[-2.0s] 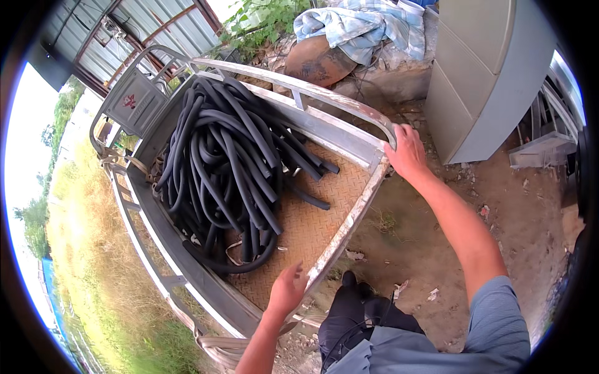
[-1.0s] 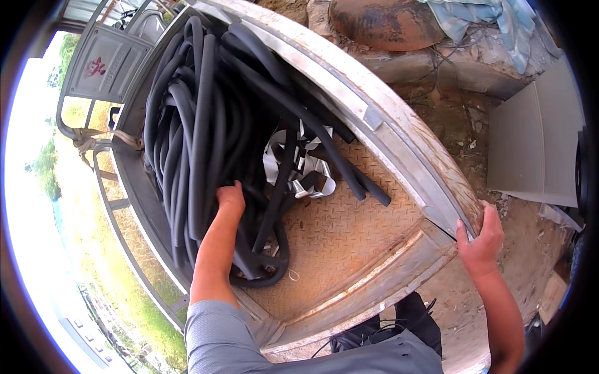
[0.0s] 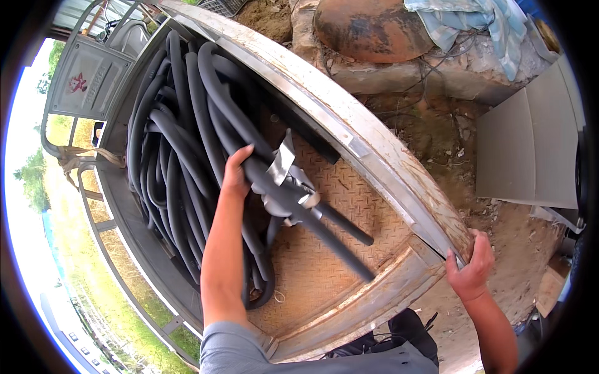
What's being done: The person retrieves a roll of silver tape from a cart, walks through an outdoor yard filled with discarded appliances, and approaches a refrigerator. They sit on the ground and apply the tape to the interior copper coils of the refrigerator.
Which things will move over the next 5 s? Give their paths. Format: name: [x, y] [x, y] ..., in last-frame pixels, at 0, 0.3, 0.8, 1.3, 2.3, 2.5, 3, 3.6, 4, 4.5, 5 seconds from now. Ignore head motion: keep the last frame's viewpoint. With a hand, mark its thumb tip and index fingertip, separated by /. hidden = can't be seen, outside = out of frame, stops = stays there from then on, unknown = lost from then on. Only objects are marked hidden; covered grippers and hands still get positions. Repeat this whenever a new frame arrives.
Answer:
roll of silver foil tape: [298, 192] [267, 185] [259, 221] [259, 221] [352, 313] [369, 351] [348, 365] outside outside outside outside
bunch of black foam tubes: [220, 159] [196, 169] [195, 196] [208, 206] stops
left hand: [248, 147]/[257, 146] [175, 206]/[191, 198] [176, 259]/[180, 246] [177, 328]/[164, 316] [339, 342]/[333, 331] [327, 354]/[320, 340] outside/[313, 373] outside outside outside outside
right hand: [454, 252]/[472, 230] [455, 251]/[474, 230] [441, 256]/[462, 237] [320, 174]/[315, 165] [373, 291]/[369, 289] [400, 321]/[391, 326] [369, 359]/[361, 364] outside outside outside/[321, 369] outside

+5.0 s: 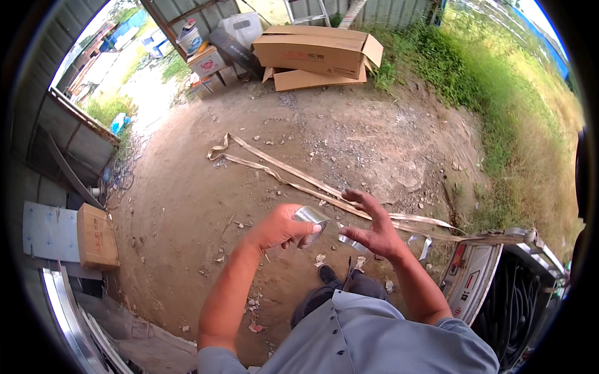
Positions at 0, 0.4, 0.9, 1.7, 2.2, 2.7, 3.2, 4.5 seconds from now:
roll of silver foil tape: [310, 223] [220, 172] [160, 125] [115, 105] [110, 93] [109, 87] [113, 75] [125, 56]
left hand: [318, 227]/[314, 221] [216, 170]/[222, 165] [155, 126]/[162, 127] [109, 110]/[118, 108] [107, 92]/[114, 93] [109, 88]/[112, 86] [113, 75]/[117, 74] [124, 57]/[127, 56]
right hand: [343, 228]/[350, 193] [235, 177]/[234, 168] [162, 116]/[171, 121] [118, 101]/[121, 105] [112, 89]/[115, 93] [110, 85]/[113, 87] [114, 74]/[116, 76] [124, 55]/[125, 58]

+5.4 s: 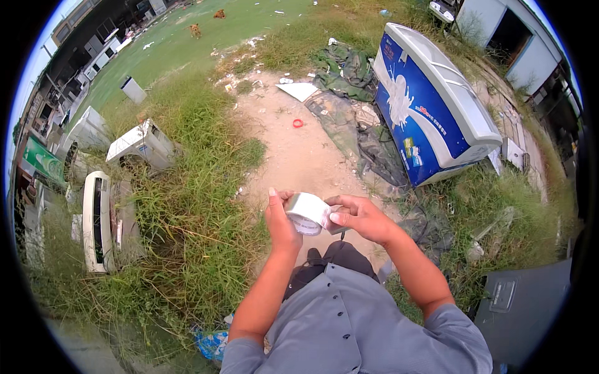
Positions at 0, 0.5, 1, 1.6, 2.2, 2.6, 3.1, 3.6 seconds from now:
roll of silver foil tape: [307, 213] [266, 46] [241, 12] [230, 12] [210, 9] [188, 13] [166, 20] [148, 31]
left hand: [267, 192]/[291, 194] [240, 32]/[258, 35] [232, 11]/[241, 8] [222, 13]/[229, 10] [209, 5]/[209, 8] [181, 15]/[188, 14] [161, 19]/[165, 21] [142, 37]/[147, 34]
right hand: [334, 217]/[326, 208] [295, 68]/[297, 55] [266, 16]/[258, 23] [234, 8]/[238, 11] [211, 10]/[213, 11] [190, 10]/[191, 12] [168, 18]/[169, 21] [149, 28]/[150, 29]

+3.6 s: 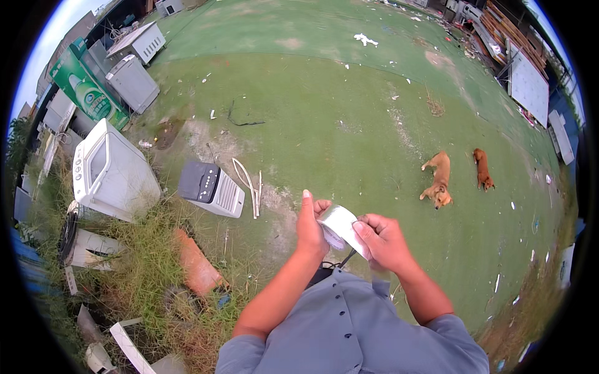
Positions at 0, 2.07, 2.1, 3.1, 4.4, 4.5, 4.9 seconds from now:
roll of silver foil tape: [337, 225] outside outside outside [156, 5] [155, 4] [151, 8]
left hand: [301, 193]/[329, 206] outside outside outside [152, 5]/[155, 5] [154, 2]/[155, 4] [146, 9]/[150, 8]
right hand: [356, 228]/[351, 231] outside/[212, 2] outside/[210, 2] outside [157, 4]/[158, 5] [155, 5]/[156, 6] [152, 6]/[152, 8]

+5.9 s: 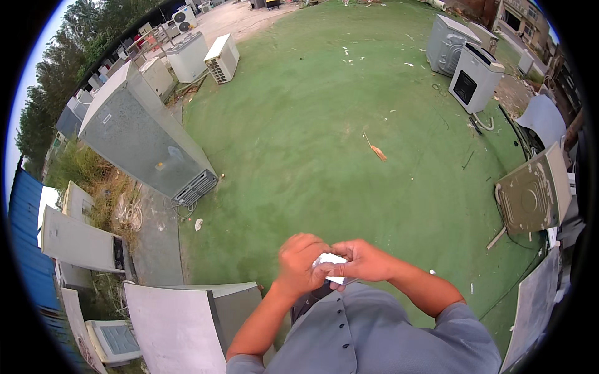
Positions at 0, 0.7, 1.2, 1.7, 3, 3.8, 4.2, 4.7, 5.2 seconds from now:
roll of silver foil tape: [328, 266] [267, 32] [263, 10] [268, 3] outside outside outside [229, 3] [223, 6]
left hand: [340, 261]/[326, 249] [250, 15]/[265, 27] outside/[262, 8] [257, 1]/[267, 2] outside outside outside [227, 1]/[229, 4] [221, 5]/[223, 7]
right hand: [327, 270]/[321, 268] [297, 49]/[294, 46] [282, 9]/[283, 11] [272, 2]/[273, 4] outside outside outside [230, 3]/[230, 4] [225, 6]/[225, 8]

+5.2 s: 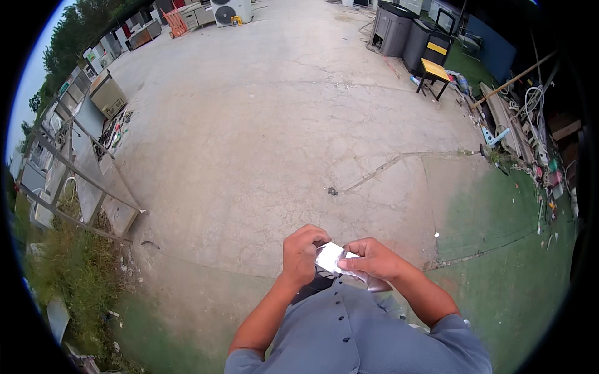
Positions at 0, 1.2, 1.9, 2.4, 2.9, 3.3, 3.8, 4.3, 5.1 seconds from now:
roll of silver foil tape: [329, 257] [239, 23] [207, 19] [188, 20] [171, 23] [158, 26] [148, 30] [138, 34] [133, 35]
left hand: [313, 245]/[327, 241] [237, 17]/[238, 21] [206, 14]/[206, 17] [180, 21]/[187, 22] [164, 27]/[170, 26] [158, 25]/[159, 28] [145, 31]/[147, 32] [138, 33]/[137, 34] [131, 35]/[133, 36]
right hand: [341, 264]/[337, 264] [239, 25]/[239, 30] [208, 19]/[208, 23] [190, 16]/[191, 20] [173, 19]/[173, 22] [161, 24]/[161, 26] [150, 28]/[150, 31] [140, 33]/[141, 35] [134, 34]/[134, 36]

